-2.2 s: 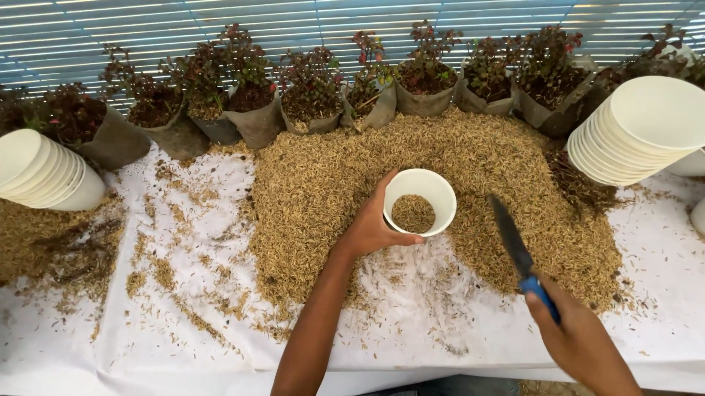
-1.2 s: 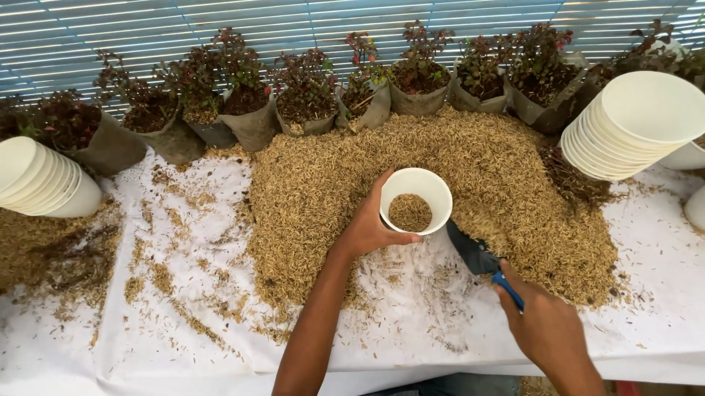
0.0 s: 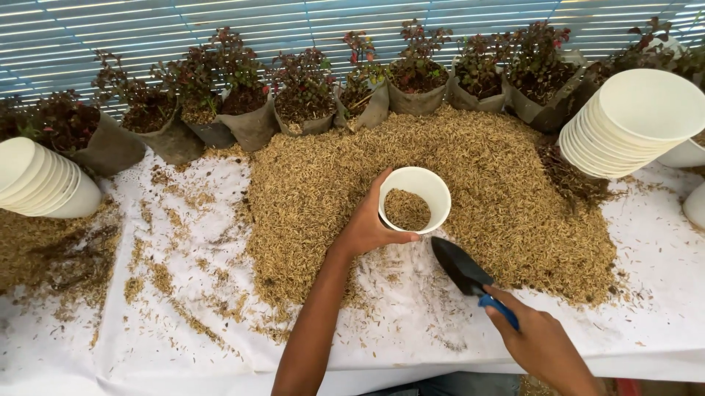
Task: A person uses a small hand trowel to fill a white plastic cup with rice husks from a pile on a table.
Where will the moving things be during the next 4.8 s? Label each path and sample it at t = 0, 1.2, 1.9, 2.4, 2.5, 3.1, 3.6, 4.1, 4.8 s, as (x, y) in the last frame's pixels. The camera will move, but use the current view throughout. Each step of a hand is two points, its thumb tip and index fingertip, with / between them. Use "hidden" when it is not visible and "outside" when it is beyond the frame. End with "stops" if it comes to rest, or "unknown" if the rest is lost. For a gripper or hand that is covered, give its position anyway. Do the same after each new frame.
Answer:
hand trowel with black blade and blue handle: (471, 280) (460, 209) (494, 167) (479, 182) (479, 183) (451, 180) (466, 175) (458, 180) (434, 187)
right hand: (490, 310)/(484, 288) (475, 239)/(476, 213) (461, 202)/(470, 169) (465, 190)/(463, 200) (465, 187)/(466, 201) (441, 189)/(449, 220) (455, 178)/(452, 207) (457, 181)/(460, 218) (431, 192)/(443, 234)

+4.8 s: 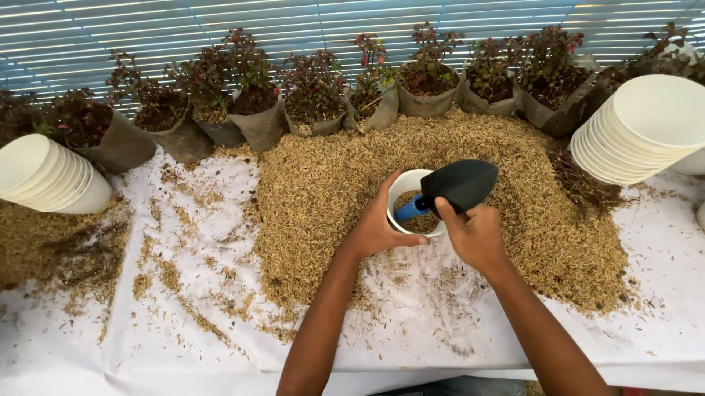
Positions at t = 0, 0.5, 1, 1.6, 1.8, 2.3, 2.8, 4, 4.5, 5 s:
hand trowel with black blade and blue handle: (443, 190) (454, 181) (472, 183) (456, 199) (451, 197) (439, 186) (446, 179) (476, 185) (465, 180) (455, 186)
right hand: (440, 195)/(451, 237) (452, 185)/(456, 227) (466, 190)/(466, 203) (457, 207)/(454, 219) (451, 211)/(451, 229) (437, 190)/(449, 232) (444, 182)/(453, 228) (469, 192)/(465, 215) (459, 182)/(464, 223) (450, 193)/(461, 231)

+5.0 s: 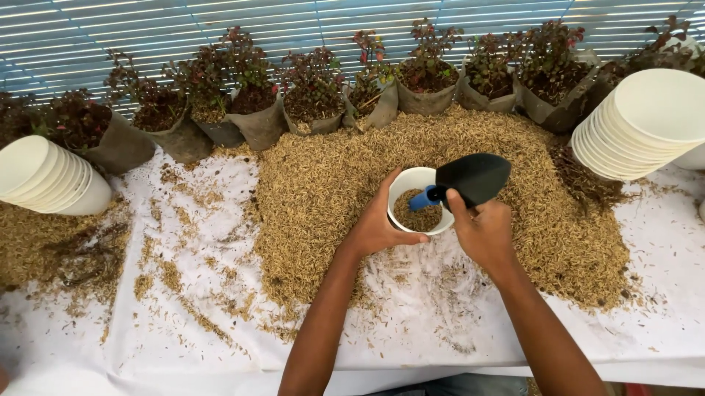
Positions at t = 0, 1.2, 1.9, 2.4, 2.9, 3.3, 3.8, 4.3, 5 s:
hand trowel with black blade and blue handle: (456, 184) (448, 186) (463, 188) (469, 185) (474, 184) (469, 187) (462, 188) (474, 185) (463, 193)
right hand: (451, 192)/(462, 229) (445, 194)/(451, 233) (459, 193)/(462, 234) (466, 191)/(470, 228) (470, 189)/(470, 221) (465, 197)/(468, 227) (457, 196)/(464, 235) (468, 194)/(465, 215) (458, 198)/(470, 240)

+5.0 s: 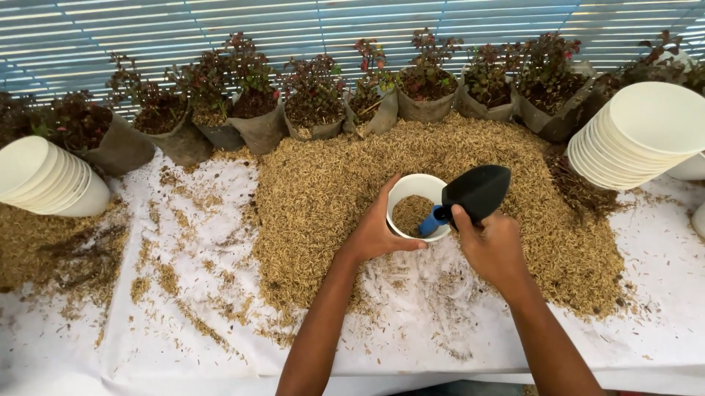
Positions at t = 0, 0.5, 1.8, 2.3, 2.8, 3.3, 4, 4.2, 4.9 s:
hand trowel with black blade and blue handle: (462, 199) (447, 197) (459, 204) (448, 194) (467, 200) (483, 187) (460, 186) (455, 191) (472, 184)
right hand: (456, 204)/(467, 245) (446, 204)/(447, 241) (455, 211)/(455, 239) (444, 202)/(447, 240) (466, 204)/(465, 244) (479, 194)/(475, 235) (454, 193)/(446, 219) (452, 197)/(447, 232) (470, 194)/(461, 216)

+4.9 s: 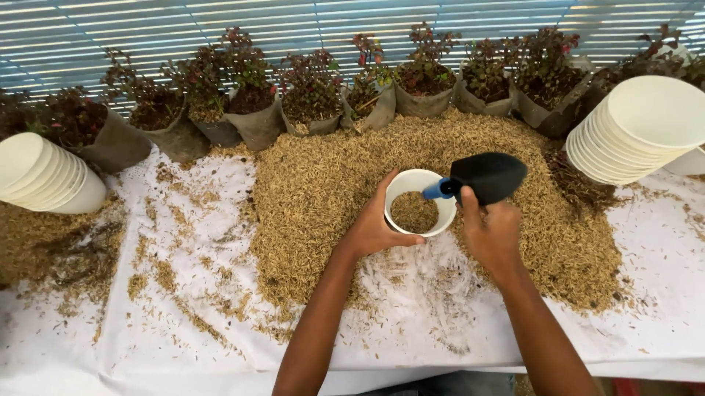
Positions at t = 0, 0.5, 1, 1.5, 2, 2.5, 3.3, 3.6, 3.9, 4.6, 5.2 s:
hand trowel with black blade and blue handle: (471, 180) (462, 194) (439, 190) (477, 185) (463, 185) (452, 185) (458, 190) (465, 186) (455, 188) (470, 185) (458, 193)
right hand: (469, 190)/(460, 212) (462, 204)/(463, 232) (441, 196)/(446, 236) (478, 191)/(469, 215) (459, 191)/(462, 230) (451, 192)/(452, 230) (454, 193)/(455, 234) (464, 191)/(461, 225) (449, 194)/(442, 223) (464, 193)/(462, 212) (453, 201)/(465, 243)

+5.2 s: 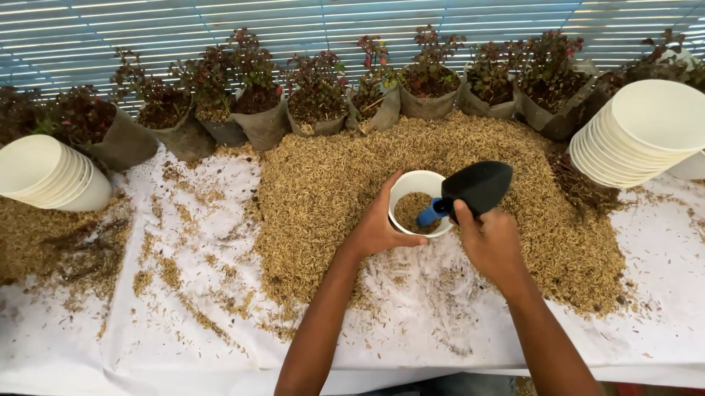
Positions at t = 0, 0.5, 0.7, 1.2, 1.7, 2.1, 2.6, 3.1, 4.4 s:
hand trowel with black blade and blue handle: (462, 194) (447, 190) (489, 177) (522, 184) (501, 249) (474, 282) (487, 258) (473, 218) (493, 251)
right hand: (457, 202)/(468, 243) (431, 198)/(440, 223) (468, 182)/(474, 217) (527, 181)/(517, 168) (509, 277)/(495, 267) (485, 309)/(482, 289) (493, 283)/(500, 260) (486, 251)/(490, 225) (501, 282)/(509, 255)

